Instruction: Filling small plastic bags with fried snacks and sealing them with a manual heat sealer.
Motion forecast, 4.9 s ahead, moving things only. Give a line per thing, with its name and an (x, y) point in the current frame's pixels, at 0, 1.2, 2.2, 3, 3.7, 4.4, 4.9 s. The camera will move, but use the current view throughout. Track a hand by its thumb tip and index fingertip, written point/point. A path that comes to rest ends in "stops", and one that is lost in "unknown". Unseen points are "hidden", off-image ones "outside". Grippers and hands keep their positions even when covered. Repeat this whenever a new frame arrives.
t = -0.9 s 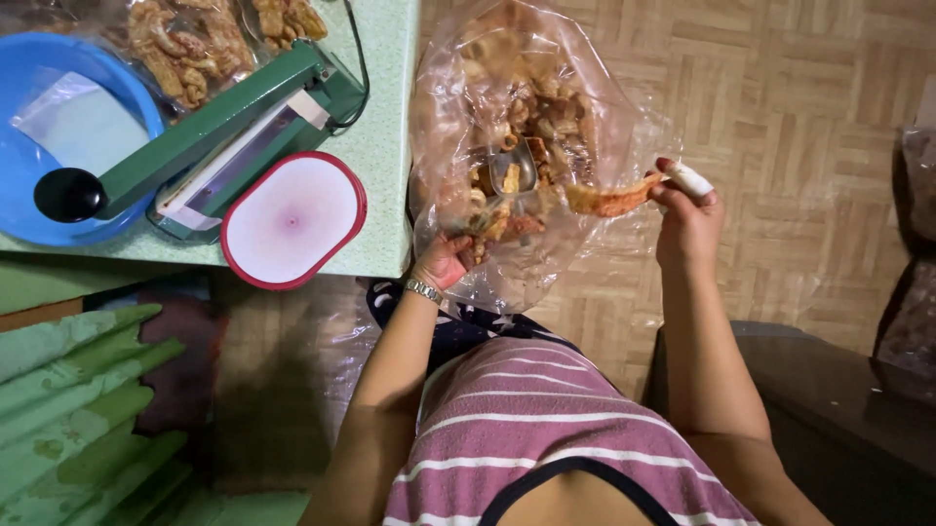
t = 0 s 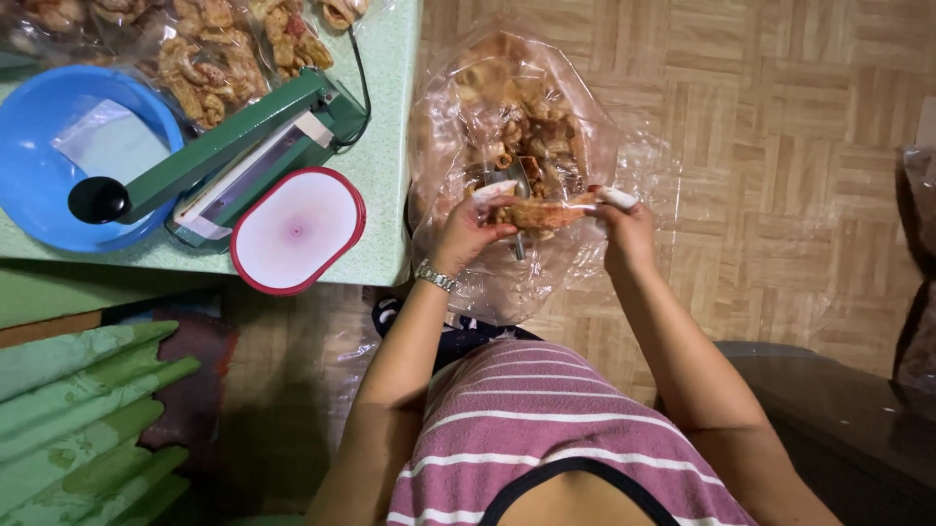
small clear plastic bag of fried snacks: (535, 219) (509, 240) (317, 264) (226, 216) (218, 235) (201, 257) (169, 256)
long curved fried snack strip: (546, 213) (505, 226) (310, 245) (211, 215) hidden hidden hidden
left hand: (513, 240)/(502, 196) (488, 248)/(490, 202) (308, 263)/(319, 222) (280, 248)/(220, 187) (224, 203)/(202, 178) (221, 208)/(207, 199) (181, 222)/(160, 217)
right hand: (587, 208)/(593, 185) (547, 258)/(544, 226) (400, 234)/(389, 187) (285, 213)/(297, 202) (249, 208)/(242, 173) (238, 212)/(216, 179) (233, 216)/(205, 183)

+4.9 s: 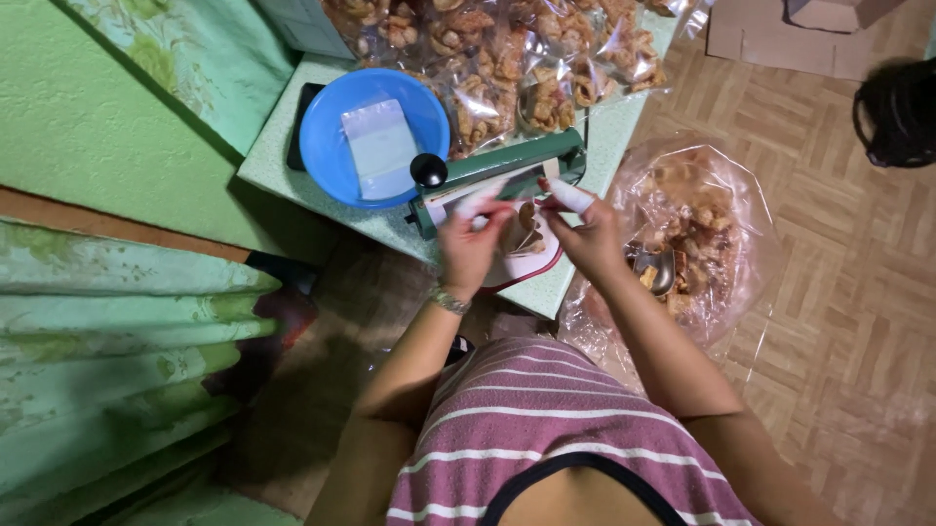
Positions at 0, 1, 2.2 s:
small clear plastic bag of fried snacks: (525, 229) (501, 213) (502, 209)
left hand: (510, 208)/(503, 200) (452, 181)/(452, 163) (439, 116)/(415, 99)
right hand: (540, 217)/(545, 188) (479, 159)/(482, 151) (516, 133)/(509, 107)

